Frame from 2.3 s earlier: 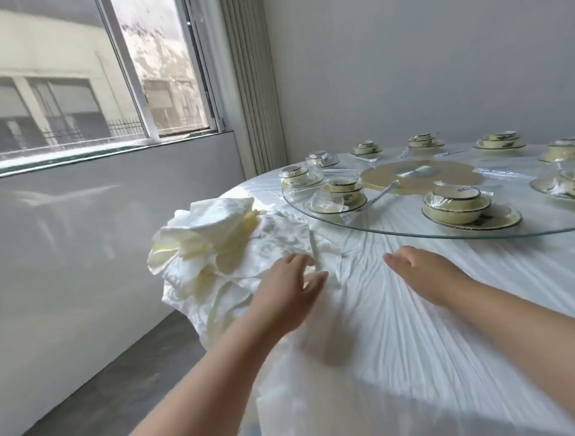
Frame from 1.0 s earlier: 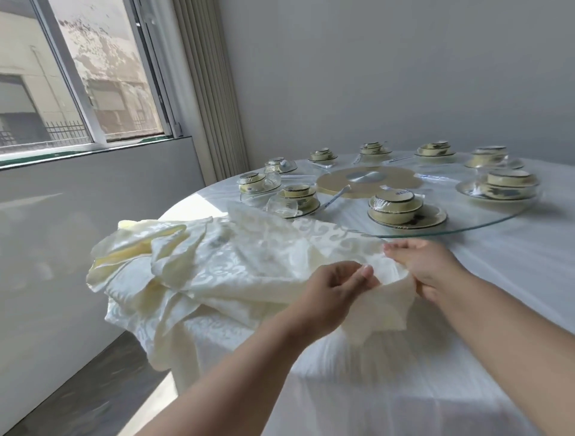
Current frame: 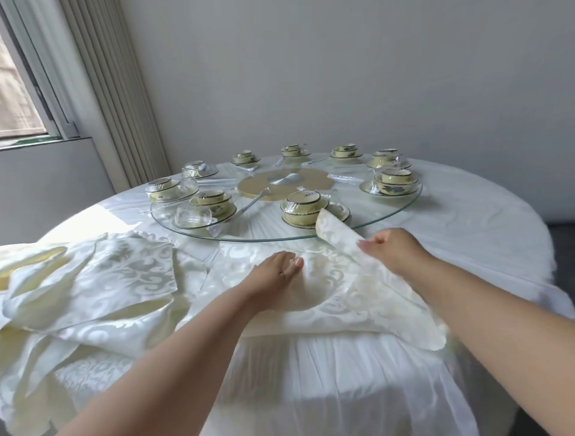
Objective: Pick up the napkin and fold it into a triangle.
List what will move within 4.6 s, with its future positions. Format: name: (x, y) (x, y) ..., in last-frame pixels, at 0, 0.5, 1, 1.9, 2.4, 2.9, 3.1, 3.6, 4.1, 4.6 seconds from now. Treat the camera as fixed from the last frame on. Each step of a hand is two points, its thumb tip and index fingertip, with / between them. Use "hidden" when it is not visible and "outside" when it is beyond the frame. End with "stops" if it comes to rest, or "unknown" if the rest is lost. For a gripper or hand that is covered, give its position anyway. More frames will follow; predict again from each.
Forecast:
white patterned cloth napkin: (332, 292) (351, 285) (323, 296) (361, 299) (353, 308) (345, 343) (309, 342) (273, 334) (275, 338) (285, 329)
left hand: (300, 259)/(298, 261) (303, 262)/(284, 279) (275, 297)/(257, 318) (289, 295)/(282, 307) (272, 298)/(264, 314) (248, 362)/(227, 391) (219, 352)/(196, 366) (169, 352)/(158, 356) (189, 337)/(181, 326) (189, 316)/(173, 319)
right hand: (354, 241)/(373, 253) (366, 239)/(379, 247) (396, 232)/(422, 239) (519, 235)/(549, 229) (467, 420)/(432, 384) (386, 236)/(397, 249) (336, 215)/(340, 221) (278, 244)/(277, 245) (243, 282)/(251, 258) (245, 275)/(248, 255)

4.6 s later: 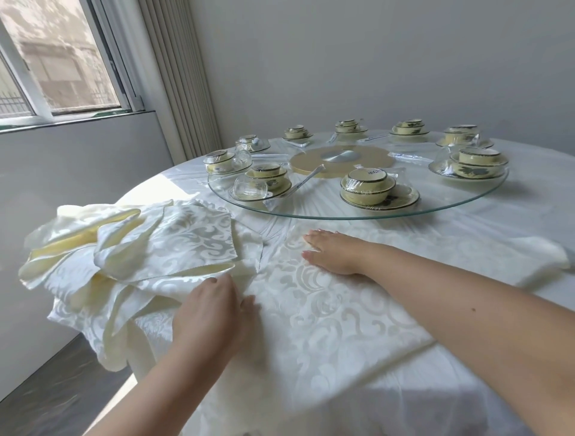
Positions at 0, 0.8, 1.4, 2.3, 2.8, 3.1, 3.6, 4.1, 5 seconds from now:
white patterned cloth napkin: (341, 310) (357, 289) (385, 277) (400, 277) (393, 277) (400, 276) (393, 290) (370, 296) (375, 298)
left hand: (250, 285)/(235, 287) (269, 264)/(261, 256) (552, 267)/(533, 273) (574, 311)/(560, 277) (571, 301)/(554, 271) (518, 310)/(481, 271) (346, 377)/(336, 303) (278, 375)/(280, 316) (216, 296)/(207, 287)
right hand: (302, 252)/(304, 232) (433, 237)/(455, 231) outside outside outside (560, 219)/(560, 233) (393, 303)/(386, 271) (321, 333)/(302, 292) (259, 313)/(268, 320)

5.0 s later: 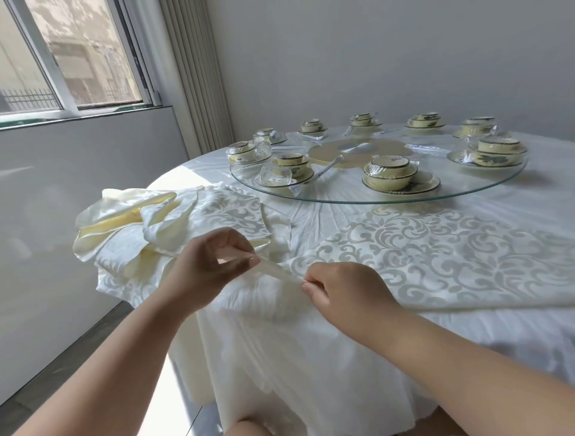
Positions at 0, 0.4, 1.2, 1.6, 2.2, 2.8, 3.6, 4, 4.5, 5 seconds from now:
white patterned cloth napkin: (409, 261) (442, 273) (444, 279) (453, 267) (459, 280) (464, 277) (463, 279) (468, 283) (462, 290) (459, 281)
left hand: (262, 262)/(253, 254) (276, 273)/(274, 263) (341, 236)/(320, 237) (378, 219)/(358, 217) (367, 231)/(348, 231) (365, 228)/(348, 225) (367, 217)/(340, 210) (380, 241)/(376, 228) (403, 247)/(375, 221) (404, 246)/(377, 222)
right hand: (300, 277)/(307, 285) (312, 282)/(328, 308) (389, 285)/(381, 254) (415, 251)/(399, 267) (412, 332)/(404, 266) (432, 265)/(410, 241) (404, 320)/(371, 273) (412, 326)/(376, 274) (451, 220)/(458, 226) (520, 244)/(539, 247)

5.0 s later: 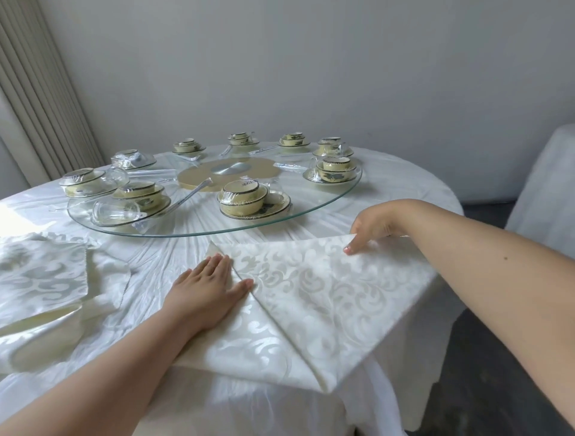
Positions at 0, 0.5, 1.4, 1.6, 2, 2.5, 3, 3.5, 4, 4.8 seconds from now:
white patterned cloth napkin: (301, 301) (300, 306) (267, 309) (264, 307) (263, 309) (257, 303) (259, 307) (255, 303) (238, 244) (250, 319)
left hand: (250, 276)/(230, 251) (248, 277)/(227, 252) (220, 265)/(219, 276) (210, 266)/(212, 274) (217, 261)/(232, 253) (223, 266)/(229, 253) (212, 287)/(178, 283) (213, 282)/(181, 276) (198, 203)/(170, 204) (205, 351)/(192, 348)
right hand: (345, 255)/(360, 254) (427, 237)/(414, 227) (227, 248)/(238, 247) (223, 245)/(231, 248) (224, 233)/(222, 234) (256, 349)/(218, 342) (257, 268)/(274, 248) (257, 265)/(261, 246) (253, 195)/(267, 182) (275, 301)/(290, 298)

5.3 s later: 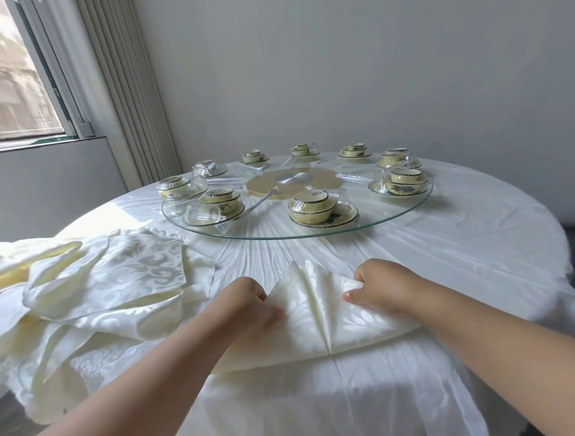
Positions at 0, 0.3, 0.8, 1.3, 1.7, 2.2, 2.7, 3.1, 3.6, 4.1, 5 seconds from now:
white patterned cloth napkin: (319, 319) (322, 319) (319, 321) (324, 318) (324, 321) (350, 321) (366, 344) (371, 358) (349, 299) (337, 298) (341, 298)
left hand: (281, 314)/(266, 321) (285, 307)/(268, 290) (306, 303)/(314, 286) (311, 309)/(316, 283) (311, 309)/(315, 283) (336, 324)/(333, 282) (353, 374)/(350, 318) (355, 428)/(352, 325) (321, 290)/(318, 328) (303, 293)/(296, 307) (352, 312)/(323, 272)
right hand: (341, 292)/(363, 291) (338, 298)/(352, 287) (321, 301)/(308, 282) (312, 266)/(311, 264) (283, 279)/(297, 278) (335, 251)/(350, 264) (372, 278)/(383, 275) (389, 339)/(339, 317) (382, 251)/(362, 290) (344, 281)/(368, 285) (342, 228)/(355, 243)

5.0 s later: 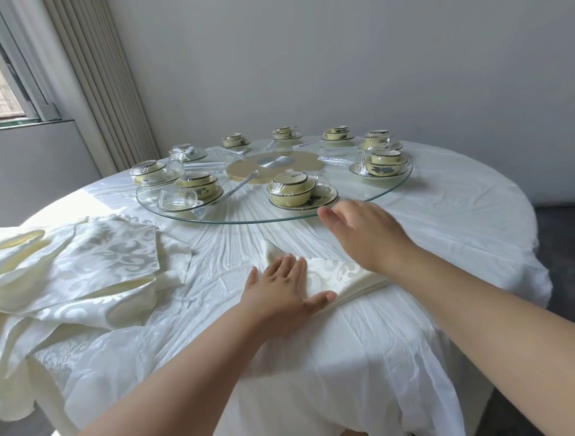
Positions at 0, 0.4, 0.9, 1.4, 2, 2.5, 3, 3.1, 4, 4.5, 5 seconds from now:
white patterned cloth napkin: (319, 279) (317, 284) (310, 285) (302, 280) (318, 270) (335, 204) (356, 159) (351, 162) (345, 171) stops
left hand: (329, 292)/(302, 253) (325, 287)/(303, 254) (281, 260)/(273, 242) (297, 326)/(301, 297) (301, 243)/(293, 257) (325, 149)/(316, 170) (349, 175)/(342, 198) (350, 177)/(341, 200) (362, 207)/(346, 198) (356, 152)/(355, 171) (360, 165)/(353, 174)
right hand: (316, 207)/(332, 223) (319, 265)/(306, 255) (347, 298)/(326, 266) (344, 298)/(318, 276) (321, 292)/(354, 292) (344, 203)/(377, 215) (364, 157)/(378, 170) (358, 162)/(371, 174) (346, 173)/(361, 182) (344, 171)/(354, 183) (367, 158)/(356, 180)

